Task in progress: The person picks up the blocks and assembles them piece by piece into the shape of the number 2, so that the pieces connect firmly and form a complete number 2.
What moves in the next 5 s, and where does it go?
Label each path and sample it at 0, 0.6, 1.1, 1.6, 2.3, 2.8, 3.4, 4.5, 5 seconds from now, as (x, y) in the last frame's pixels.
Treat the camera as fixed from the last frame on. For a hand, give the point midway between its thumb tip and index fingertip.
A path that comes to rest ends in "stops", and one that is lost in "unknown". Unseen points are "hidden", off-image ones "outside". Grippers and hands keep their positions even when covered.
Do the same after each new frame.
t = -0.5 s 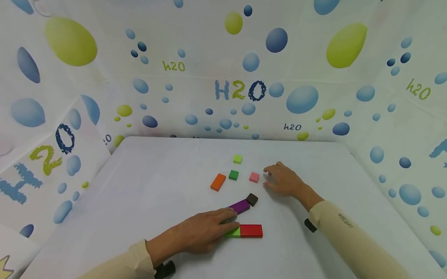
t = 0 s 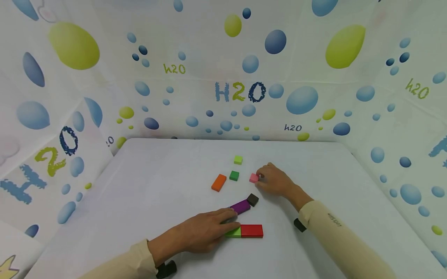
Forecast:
small pink block: (254, 177) (255, 179) (253, 184) (256, 189) (256, 190) stops
right hand: (251, 180) (252, 181) (249, 187) (252, 190) (253, 192) (253, 192) (250, 182) (232, 178) (231, 179)

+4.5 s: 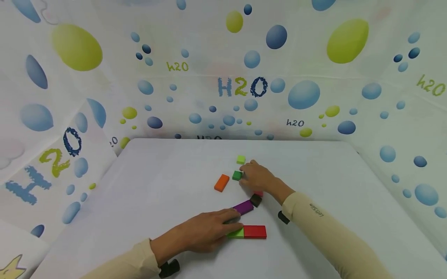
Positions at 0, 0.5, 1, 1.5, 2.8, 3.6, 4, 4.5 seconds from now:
small dark green block: (237, 175) (237, 176) (243, 175) (250, 176) (257, 181) (257, 182) (256, 182) (255, 179)
right hand: (235, 176) (234, 177) (239, 175) (246, 177) (254, 181) (255, 181) (253, 182) (250, 180)

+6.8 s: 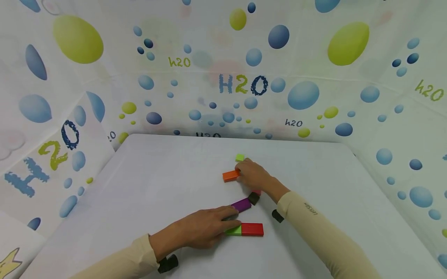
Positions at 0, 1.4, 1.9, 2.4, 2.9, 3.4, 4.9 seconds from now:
orange rectangular block: (231, 176) (241, 173) stops
left hand: (228, 230) (232, 226) (232, 225) (235, 222) (235, 207) (230, 175) (234, 156)
right hand: (231, 174) (243, 174) (242, 173) (240, 182) (241, 204) (244, 213) (245, 214)

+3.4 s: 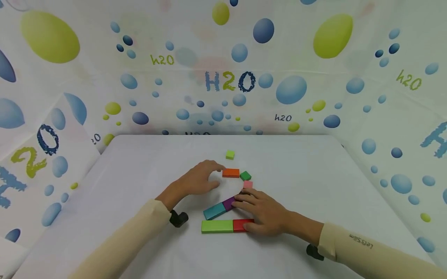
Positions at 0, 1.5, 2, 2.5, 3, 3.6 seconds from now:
small lime green block: (230, 155) (227, 155) (221, 157) (218, 158) (214, 166) (213, 169)
left hand: (217, 176) (222, 155) (215, 157) (213, 159) (210, 166) (208, 168)

